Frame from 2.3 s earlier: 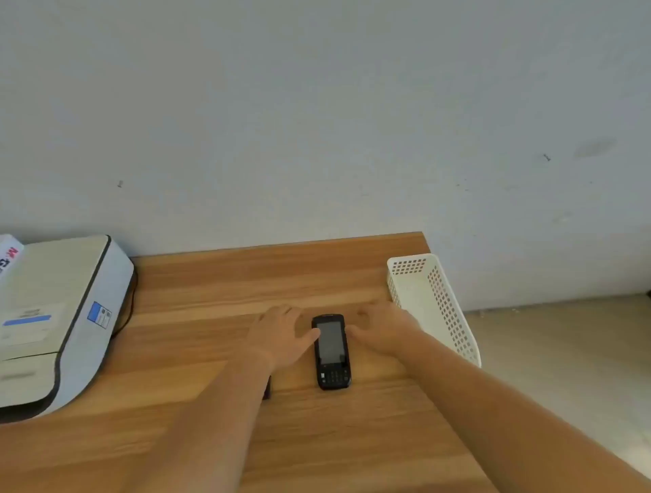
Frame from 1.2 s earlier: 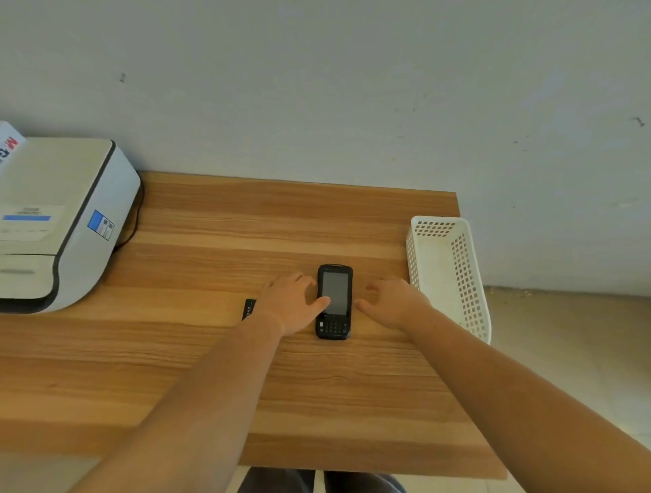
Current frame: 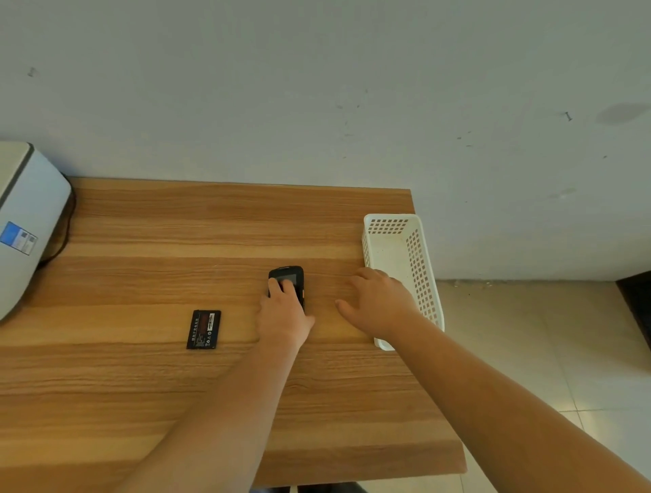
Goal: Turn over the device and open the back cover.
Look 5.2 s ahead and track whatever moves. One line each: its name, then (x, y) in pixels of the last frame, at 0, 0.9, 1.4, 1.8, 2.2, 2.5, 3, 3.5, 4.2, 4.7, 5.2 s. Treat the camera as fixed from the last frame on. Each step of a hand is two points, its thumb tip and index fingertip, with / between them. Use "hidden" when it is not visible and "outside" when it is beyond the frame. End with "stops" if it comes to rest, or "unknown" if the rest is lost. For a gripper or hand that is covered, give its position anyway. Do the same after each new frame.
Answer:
black handheld scanner: (289, 288) (284, 300) stops
left hand: (313, 315)/(285, 282) (289, 307)/(291, 290) (284, 312)/(273, 290) (286, 310)/(274, 298) (265, 306)/(252, 296) (258, 310)/(245, 295) (258, 298)/(250, 283) (265, 284)/(267, 276) (270, 283)/(270, 280) stops
right hand: (336, 297)/(348, 280) (330, 297)/(341, 275) (323, 298)/(334, 276) (317, 301)/(327, 280) (301, 301)/(311, 284) (290, 308)/(305, 297) (289, 298)/(303, 288) (292, 283)/(292, 273) (292, 283)/(293, 281) stops

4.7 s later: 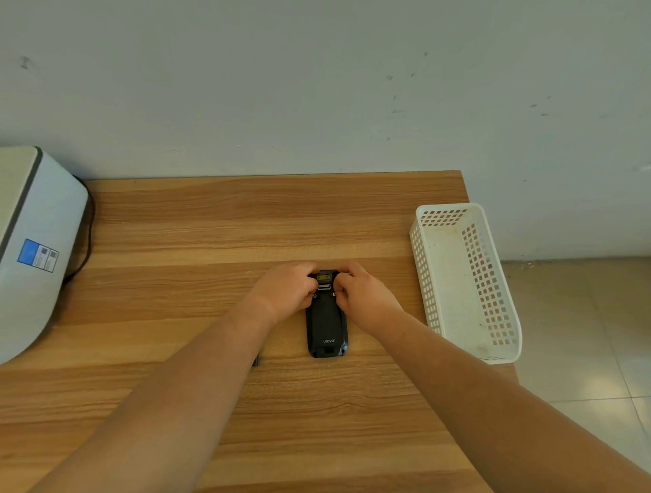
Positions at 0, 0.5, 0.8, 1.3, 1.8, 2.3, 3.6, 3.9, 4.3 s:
left hand: (311, 293)/(310, 287) (309, 291)/(309, 290) (311, 289)/(311, 287) (314, 301)/(310, 278) (319, 314)/(312, 278) (320, 315)/(309, 281) (319, 314)/(310, 280) (316, 303)/(306, 289) (316, 301)/(309, 292)

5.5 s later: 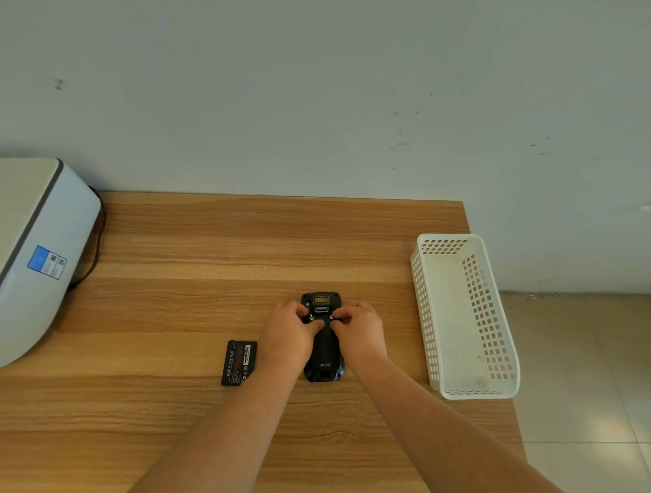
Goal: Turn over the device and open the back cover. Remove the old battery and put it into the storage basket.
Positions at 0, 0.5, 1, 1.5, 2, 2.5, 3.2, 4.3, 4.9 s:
black back cover: (324, 346) (326, 346) (320, 347) (319, 349) (320, 349) (307, 343) (370, 343) (383, 365) (383, 365)
left hand: (320, 318)/(308, 311) (320, 325)/(308, 305) (318, 361)/(296, 321) (321, 374)/(299, 338) (316, 381)/(299, 344) (275, 372)/(272, 350) (307, 360)/(293, 343) (302, 366)/(295, 341) (280, 368)/(278, 347)
right hand: (337, 318)/(336, 311) (336, 318)/(334, 310) (331, 317)/(325, 307) (319, 328)/(323, 308) (318, 326)/(328, 306) (300, 339)/(323, 309) (360, 341)/(374, 311) (333, 339)/(342, 308) (321, 361)/(317, 320)

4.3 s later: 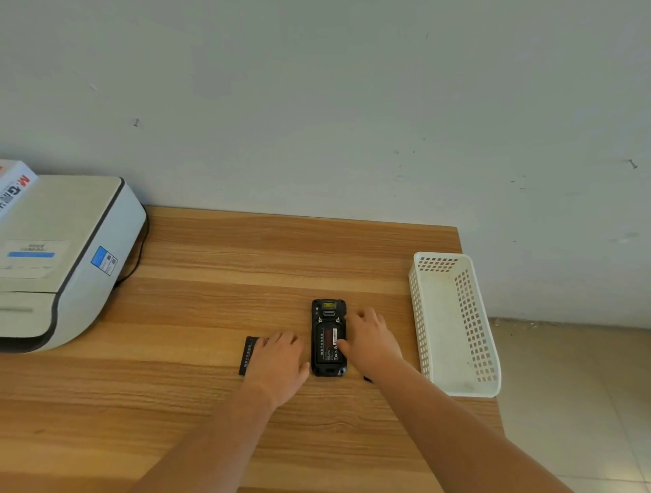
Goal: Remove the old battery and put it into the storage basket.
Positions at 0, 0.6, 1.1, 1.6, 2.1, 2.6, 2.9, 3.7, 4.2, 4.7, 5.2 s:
black labeled battery: (329, 343) (329, 343) (324, 343) (325, 340) (323, 335) (364, 324) (422, 308) (439, 332) (432, 335) (437, 342) (437, 342)
left hand: (310, 358)/(305, 338) (291, 359)/(290, 342) (288, 354)/(287, 336) (279, 344)/(269, 350) (276, 344)/(265, 348) (298, 337)/(285, 343) (315, 335)/(302, 341) (324, 346)/(305, 352) (328, 344)/(308, 346) (322, 329)/(307, 330) (290, 339)/(275, 349)
right hand: (338, 337)/(346, 312) (327, 356)/(324, 322) (326, 356)/(324, 323) (315, 346)/(330, 324) (314, 347)/(330, 324) (353, 332)/(370, 310) (412, 315)/(431, 293) (430, 339)/(446, 317) (426, 342)/(437, 324) (423, 295)/(433, 279) (350, 341)/(354, 327)

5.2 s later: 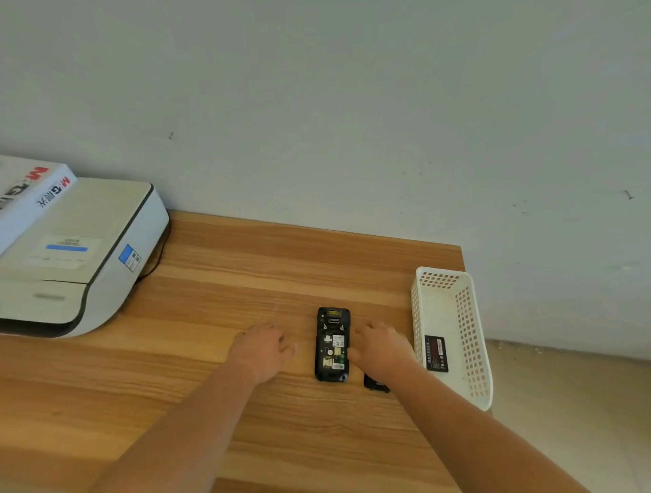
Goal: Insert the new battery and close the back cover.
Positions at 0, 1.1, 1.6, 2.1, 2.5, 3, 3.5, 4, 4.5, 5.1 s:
black labeled battery: hidden (261, 359) (282, 339) (323, 350) (331, 355) (334, 350) stops
left hand: (296, 341)/(282, 349) (252, 374)/(261, 336) (279, 354)/(284, 318) (317, 368)/(323, 332) (327, 370)/(332, 340) (329, 363)/(334, 335) (329, 363)/(333, 334) (326, 356)/(327, 326) (323, 355)/(327, 330) (321, 349)/(319, 326)
right hand: (352, 346)/(356, 334) (334, 361)/(345, 345) (344, 354)/(352, 341) (359, 358)/(369, 343) (361, 360)/(368, 344) (364, 358)/(368, 343) (362, 358)/(366, 346) (339, 355)/(340, 329) (339, 353)/(340, 329) (362, 339)/(367, 323)

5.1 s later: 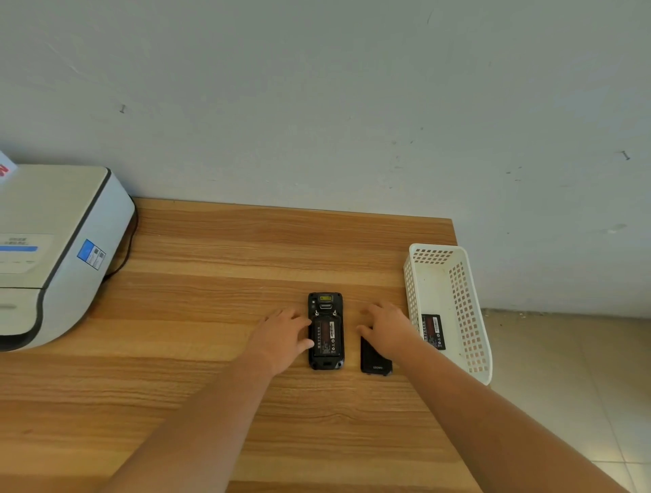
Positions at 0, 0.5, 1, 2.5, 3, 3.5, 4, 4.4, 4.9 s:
black back cover: (374, 356) (371, 355) (376, 366) (326, 335) stops
left hand: (315, 338)/(311, 313) (292, 355)/(287, 351) (297, 353)/(292, 357) (288, 349)/(285, 351) (290, 348)/(286, 350) (299, 356)/(294, 347) (324, 363)/(308, 338) (323, 363)/(307, 340) (320, 326)/(304, 318)
right hand: (357, 324)/(361, 307) (366, 366)/(371, 326) (379, 347)/(371, 330) (325, 320)/(313, 310) (325, 319)/(315, 306) (324, 320)/(315, 308) (323, 320)/(316, 308) (323, 319)/(316, 305) (342, 313)/(348, 302)

